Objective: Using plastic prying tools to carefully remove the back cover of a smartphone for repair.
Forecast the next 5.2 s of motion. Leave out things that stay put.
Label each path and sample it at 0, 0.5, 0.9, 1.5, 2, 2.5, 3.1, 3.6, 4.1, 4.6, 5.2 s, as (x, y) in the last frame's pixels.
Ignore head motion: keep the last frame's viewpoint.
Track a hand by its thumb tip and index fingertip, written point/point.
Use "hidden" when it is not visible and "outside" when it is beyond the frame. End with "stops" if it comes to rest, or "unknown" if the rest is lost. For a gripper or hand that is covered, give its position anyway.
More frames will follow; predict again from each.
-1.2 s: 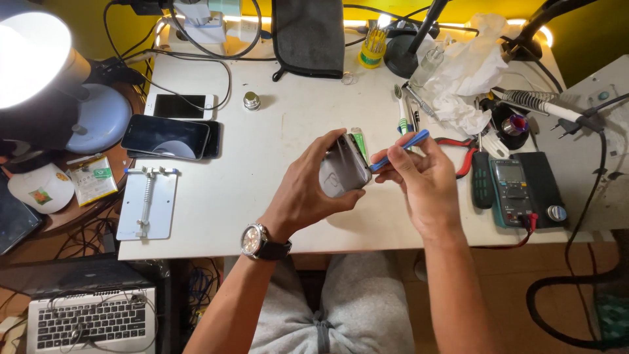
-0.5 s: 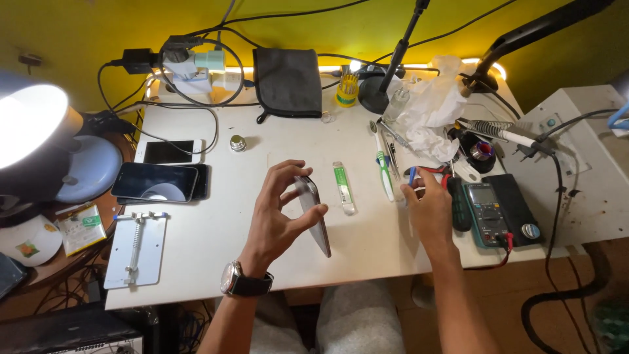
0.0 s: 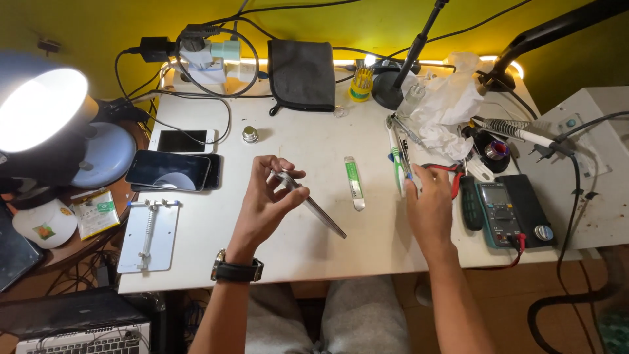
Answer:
gray smartphone: (313, 205) (309, 200) (298, 211) (320, 191) (328, 197) (327, 195) (314, 191) (319, 198) (325, 188) (330, 189) (327, 181)
small blue opening pick: hidden (396, 155) (364, 155) (343, 181) (348, 192) (351, 189) (334, 194) (348, 182) (346, 176) (348, 186) (345, 179)
left hand: (310, 192)/(282, 169) (295, 175)/(279, 161) (300, 184)/(291, 166) (342, 210)/(316, 153) (342, 217)/(321, 162) (336, 219)/(325, 171) (329, 214)/(311, 172) (337, 224)/(315, 175) (343, 209)/(323, 169) (346, 212)/(324, 175) (342, 202)/(319, 171)
right hand: (409, 181)/(414, 166) (395, 160)/(397, 151) (363, 160)/(360, 154) (345, 170)/(340, 186) (346, 184)/(343, 200) (341, 190)/(340, 214) (337, 190)/(333, 211) (342, 188)/(338, 209) (349, 177)/(343, 195) (353, 176)/(345, 199) (360, 172)/(348, 184)

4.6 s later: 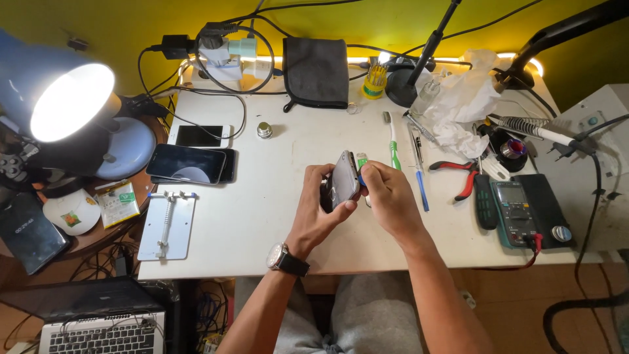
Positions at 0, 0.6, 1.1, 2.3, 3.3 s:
gray smartphone: (343, 182) (340, 174) (338, 171) (322, 172) (354, 171)
left hand: (359, 204)/(338, 169) (355, 194)/(332, 165) (350, 189)/(329, 163) (334, 167)/(316, 159) (354, 209)/(318, 156)
right hand: (366, 170)/(358, 192) (373, 166)/(361, 178) (366, 170)/(356, 174) (334, 190)/(328, 198) (387, 171)/(356, 164)

